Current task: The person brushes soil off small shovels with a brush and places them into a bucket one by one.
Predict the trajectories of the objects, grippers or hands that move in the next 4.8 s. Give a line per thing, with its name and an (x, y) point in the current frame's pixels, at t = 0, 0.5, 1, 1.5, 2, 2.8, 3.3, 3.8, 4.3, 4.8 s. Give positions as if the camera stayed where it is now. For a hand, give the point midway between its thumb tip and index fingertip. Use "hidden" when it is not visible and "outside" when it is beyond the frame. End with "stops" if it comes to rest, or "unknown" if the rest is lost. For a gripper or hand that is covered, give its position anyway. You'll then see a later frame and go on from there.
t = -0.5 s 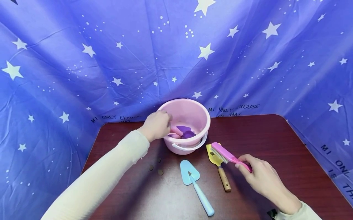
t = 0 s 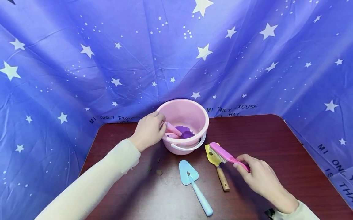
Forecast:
pink brush: (229, 158) (229, 158) (229, 158) (228, 159) (227, 160) (225, 162) (224, 163) (223, 163) (222, 163) (221, 164)
left hand: (169, 123) (165, 132) (162, 141) (164, 155) (173, 168) (188, 181) (197, 190) (206, 195) (210, 201) (205, 204)
right hand: (241, 165) (241, 164) (240, 165) (240, 166) (239, 166) (237, 169) (235, 170) (234, 170) stops

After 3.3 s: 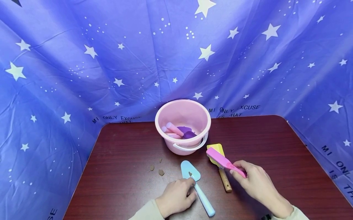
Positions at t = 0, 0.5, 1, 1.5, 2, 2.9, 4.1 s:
pink brush: (226, 163) (226, 164) (224, 164) (223, 165) (222, 165) (220, 166) (205, 172)
light blue shovel: (196, 185) (196, 185) (196, 186) (193, 186) (190, 185) (185, 185) (177, 182)
left hand: (199, 191) (208, 195) (212, 202) (207, 205) (197, 203) (187, 197) (177, 190)
right hand: (237, 171) (237, 171) (235, 171) (234, 172) (234, 172) (231, 173) (215, 179)

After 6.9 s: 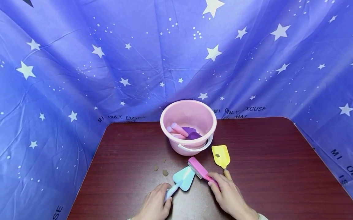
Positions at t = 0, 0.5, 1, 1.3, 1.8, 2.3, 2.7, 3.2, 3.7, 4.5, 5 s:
pink brush: (204, 173) (193, 183) (194, 182) (199, 178) (205, 173) (206, 173) (202, 182) (199, 185) (205, 173) (205, 174) (200, 186)
left hand: (175, 195) (176, 195) (176, 195) (176, 196) (175, 195) (176, 193) (177, 190) (179, 190) (179, 192) (178, 190) (181, 190)
right hand: (213, 180) (203, 190) (205, 189) (209, 185) (215, 180) (217, 181) (210, 188) (206, 191) (214, 181) (215, 184) (208, 192)

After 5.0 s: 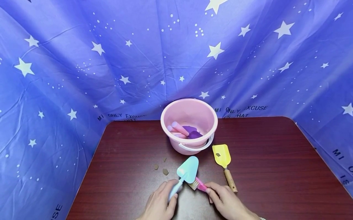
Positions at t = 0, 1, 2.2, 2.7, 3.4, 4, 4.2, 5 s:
pink brush: (200, 185) (209, 171) (216, 168) (224, 168) (231, 164) (234, 162) stops
light blue shovel: (181, 182) (180, 185) (178, 184) (178, 179) (181, 166) (178, 146) (178, 142) (180, 128)
left hand: (181, 189) (180, 193) (175, 194) (173, 188) (173, 177) (172, 156) (172, 152) (175, 134)
right hand: (209, 191) (220, 181) (231, 177) (235, 175) (243, 171) (246, 169) stops

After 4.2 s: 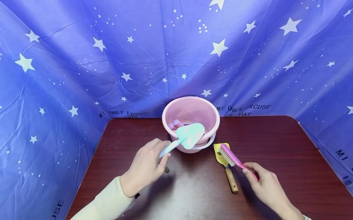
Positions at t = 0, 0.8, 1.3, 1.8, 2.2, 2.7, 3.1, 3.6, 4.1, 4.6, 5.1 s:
light blue shovel: (180, 141) (182, 126) (186, 122) (187, 122) (189, 124) stops
left hand: (173, 151) (177, 132) (182, 127) (186, 125) (188, 127) (190, 126) (188, 122) (187, 120) (185, 119) (181, 120) (179, 125)

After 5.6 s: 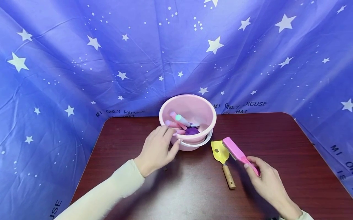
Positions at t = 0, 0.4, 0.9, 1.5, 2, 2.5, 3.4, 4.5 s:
left hand: (181, 138) (189, 152) (203, 168) (219, 177) (228, 179) (238, 179) (238, 181) (231, 181)

